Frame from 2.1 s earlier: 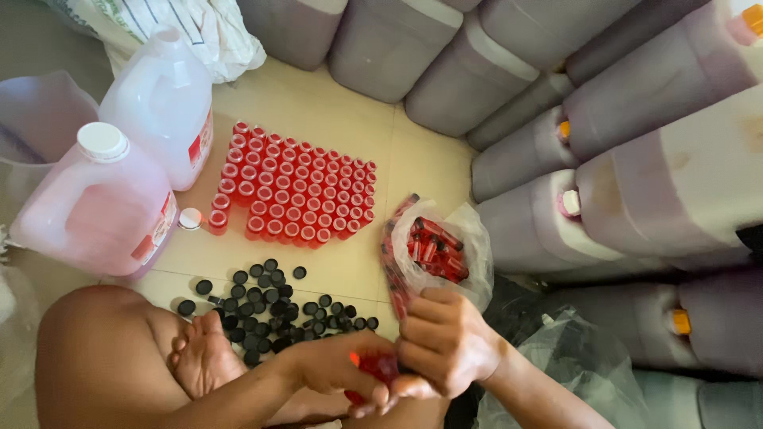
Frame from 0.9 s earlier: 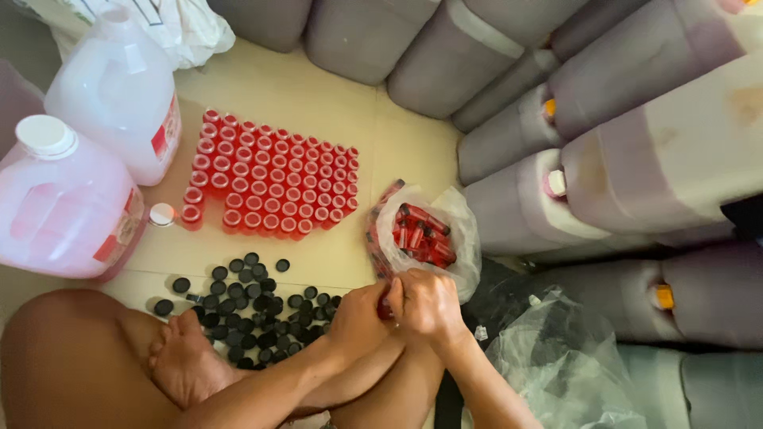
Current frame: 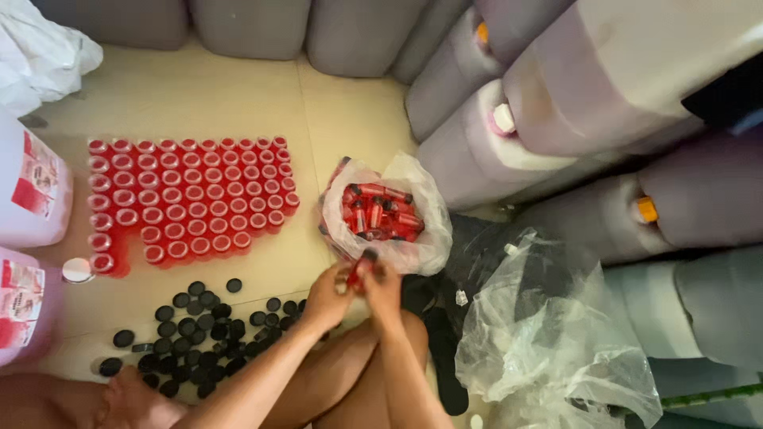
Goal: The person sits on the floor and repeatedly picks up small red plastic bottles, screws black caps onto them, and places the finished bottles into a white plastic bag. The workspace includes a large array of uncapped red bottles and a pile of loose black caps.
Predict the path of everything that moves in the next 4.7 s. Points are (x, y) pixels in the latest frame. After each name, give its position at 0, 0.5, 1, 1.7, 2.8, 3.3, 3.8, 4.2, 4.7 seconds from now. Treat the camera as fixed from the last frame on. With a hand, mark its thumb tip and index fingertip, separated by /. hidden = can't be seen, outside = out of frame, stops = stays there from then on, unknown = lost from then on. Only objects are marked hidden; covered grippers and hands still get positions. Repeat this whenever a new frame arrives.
small red bottle: (241, 243) (241, 243) (244, 240) (239, 253) (239, 365) (250, 372) (226, 421) outside (267, 425)
black bottle cap: hidden hidden (284, 307) (297, 280) (289, 330) (292, 341) (279, 385) hidden hidden
left hand: (359, 290)/(354, 267) (255, 306)/(248, 297) (256, 252)/(238, 238) (258, 262)/(253, 240) (309, 361)/(293, 311) (318, 379)/(306, 363) (297, 425)/(280, 422) outside outside/(319, 425)
right hand: (353, 270)/(363, 264) (299, 305)/(300, 288) (287, 315)/(282, 302) (294, 287)/(302, 278) (278, 349)/(274, 321) (278, 365)/(285, 334) outside/(271, 353) outside/(312, 428) (269, 406)/(311, 389)

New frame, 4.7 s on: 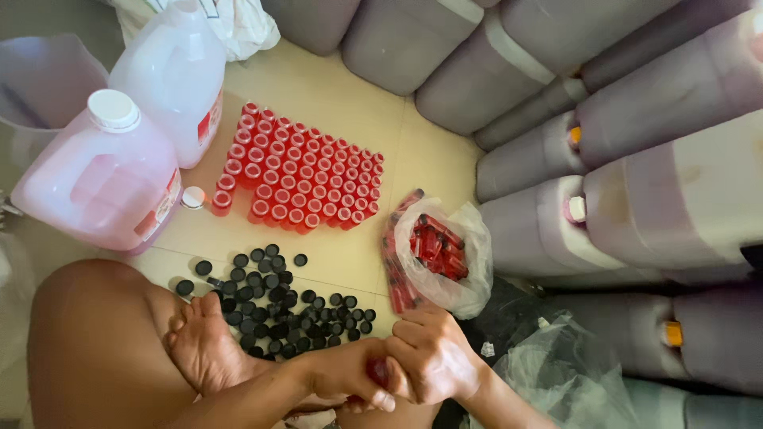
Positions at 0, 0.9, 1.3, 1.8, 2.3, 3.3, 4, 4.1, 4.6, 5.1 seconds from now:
small red bottle: (380, 371) (415, 351) (425, 317) (400, 301) (409, 284) hidden hidden hidden hidden hidden
small red bottle: (310, 224) (310, 224) (310, 224) (310, 224) (310, 224) (309, 222) (359, 240) (366, 247) (372, 274) (380, 291)
black bottle cap: hidden hidden hidden hidden hidden (349, 300) (388, 244) (393, 244) (405, 262) (413, 289)
left hand: (397, 404)/(391, 395) (434, 367)/(423, 366) (439, 327)/(431, 322) (403, 311)/(405, 285) (334, 289)/(341, 283) (306, 232)/(297, 222) (371, 254)/(374, 230) (380, 261)/(383, 231) (402, 278)/(379, 254) (401, 310)/(409, 288)
right hand: (385, 357)/(408, 359) (431, 324)/(444, 341) (441, 295)/(457, 319) (399, 299)/(411, 291) (408, 273)/(417, 267) (340, 301)/(346, 295) (385, 256)/(383, 234) (389, 257)/(384, 234) (396, 271)/(402, 250) (418, 298)/(405, 280)

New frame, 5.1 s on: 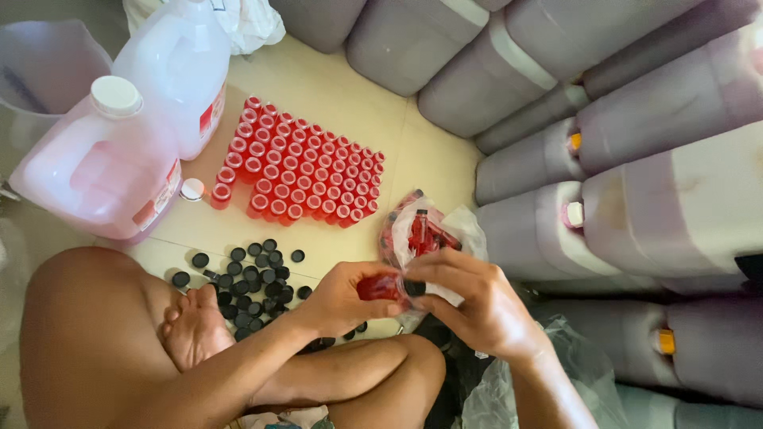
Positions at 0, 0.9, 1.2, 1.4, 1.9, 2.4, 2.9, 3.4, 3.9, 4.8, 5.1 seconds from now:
small red bottle: (380, 287) (388, 348) (394, 373) (394, 368) (407, 316) (398, 301) (386, 288) (404, 287) (455, 275) hidden hidden
black bottle cap: (414, 286) (422, 334) hidden hidden hidden hidden hidden (408, 281) (450, 268) hidden hidden
left hand: (400, 307)/(408, 286) (403, 357)/(407, 366) (409, 363)/(428, 389) (424, 373)/(428, 381) (434, 345)/(423, 330) (418, 318)/(408, 311) (401, 301)/(394, 283) (397, 305)/(403, 274) (322, 302)/(325, 287) (287, 222)/(278, 204) (288, 226)/(282, 212)
right hand: (418, 295)/(406, 277) (413, 362)/(424, 320) (426, 364)/(452, 355) (417, 346)/(444, 348) (427, 286)/(443, 305) (418, 272)/(434, 295) (407, 262)/(417, 287) (391, 288)/(407, 277) (438, 271)/(454, 259) (290, 270)/(292, 249) (294, 276)/(293, 264)

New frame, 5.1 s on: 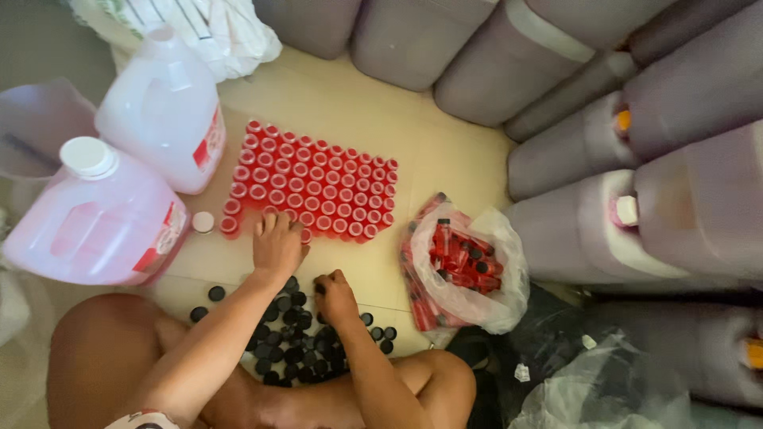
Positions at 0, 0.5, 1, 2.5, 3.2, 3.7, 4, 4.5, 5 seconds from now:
small red bottle: (305, 238) (322, 251) (349, 333) outside (395, 393) (393, 368) (391, 359) (392, 310) (453, 307)
black bottle cap: (321, 287) (368, 290) (387, 332) hidden hidden hidden hidden (403, 294) (457, 294)
left hand: (305, 247)/(297, 232) (330, 255)/(326, 241) (379, 340)/(354, 288) outside (422, 408)/(401, 405) (410, 380)/(394, 377) (406, 365)/(392, 357) (402, 329)/(403, 302) (383, 321)/(391, 297)
right hand: (318, 294)/(316, 282) (358, 298)/(373, 293) (386, 343)/(374, 321) outside (406, 367)/(429, 376) (410, 335)/(425, 359) (408, 328)/(419, 349) (390, 319)/(403, 305) (437, 302)/(450, 300)

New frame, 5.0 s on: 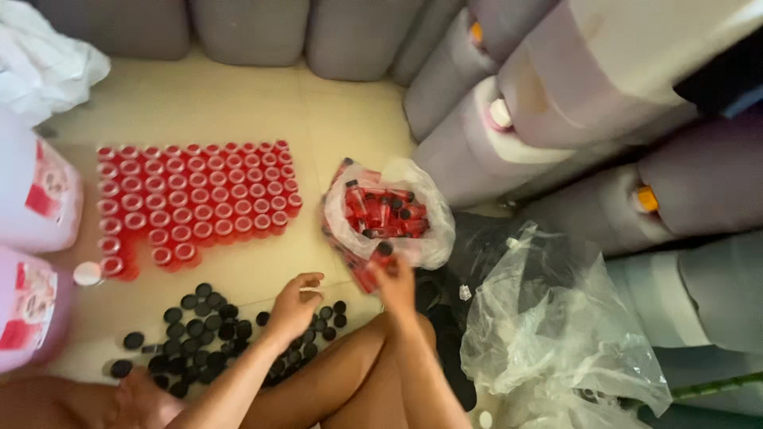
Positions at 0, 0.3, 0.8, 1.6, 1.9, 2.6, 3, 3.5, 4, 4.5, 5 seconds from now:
small red bottle: (381, 262) (414, 229) hidden hidden hidden hidden hidden hidden hidden hidden hidden
small red bottle: (114, 268) (114, 268) (114, 268) (114, 268) (114, 268) (114, 268) (125, 265) (123, 286) (167, 349) (200, 377) (184, 375)
black bottle cap: hidden hidden hidden hidden hidden hidden (239, 315) (250, 305) (184, 332) (214, 372) (247, 331)
left hand: (320, 301)/(322, 276) (332, 235)/(325, 229) (342, 203)/(329, 199) (337, 213)/(326, 198) (284, 300)/(281, 289) (157, 300)/(138, 282) (153, 272)/(126, 259) (144, 289)/(133, 276) (216, 346)/(194, 316) (237, 379)/(252, 340) (234, 371)/(228, 329)
right hand: (368, 264)/(382, 257) (407, 226)/(421, 216) (436, 217)/(436, 219) (429, 218)/(432, 215) (337, 272)/(333, 263) (228, 324)/(232, 302) (242, 324)/(236, 314) (239, 316)/(239, 302) (176, 360)/(168, 323) (221, 383)/(193, 370) (225, 349)/(258, 331)

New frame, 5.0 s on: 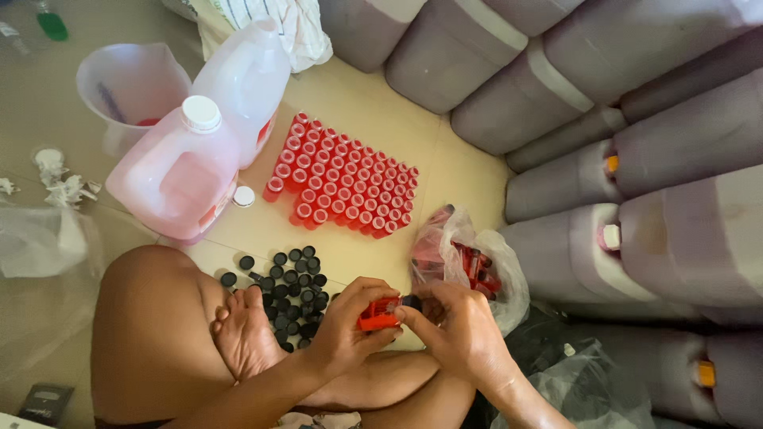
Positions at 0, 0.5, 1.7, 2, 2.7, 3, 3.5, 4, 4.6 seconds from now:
small red bottle: (380, 313) (390, 364) (408, 354) (405, 332) (409, 299) (423, 322) (496, 297) hidden hidden
black bottle cap: (411, 305) hidden hidden hidden (421, 292) (433, 320) (488, 288) hidden hidden
left hand: (399, 330)/(397, 296) (412, 364)/(396, 370) (426, 380)/(410, 371) (431, 346)/(420, 343) (404, 318)/(421, 293) (408, 334)/(418, 309) (374, 312)/(375, 309) (300, 245)/(291, 231) (298, 220)/(297, 209)
right hand: (395, 310)/(414, 309) (415, 383)/(443, 359) (422, 330)/(445, 345) (421, 304)/(438, 323) (406, 305)/(421, 287) (421, 329)/(435, 314) (482, 297)/(499, 282) (344, 303)/(353, 286) (329, 313)/(331, 299)

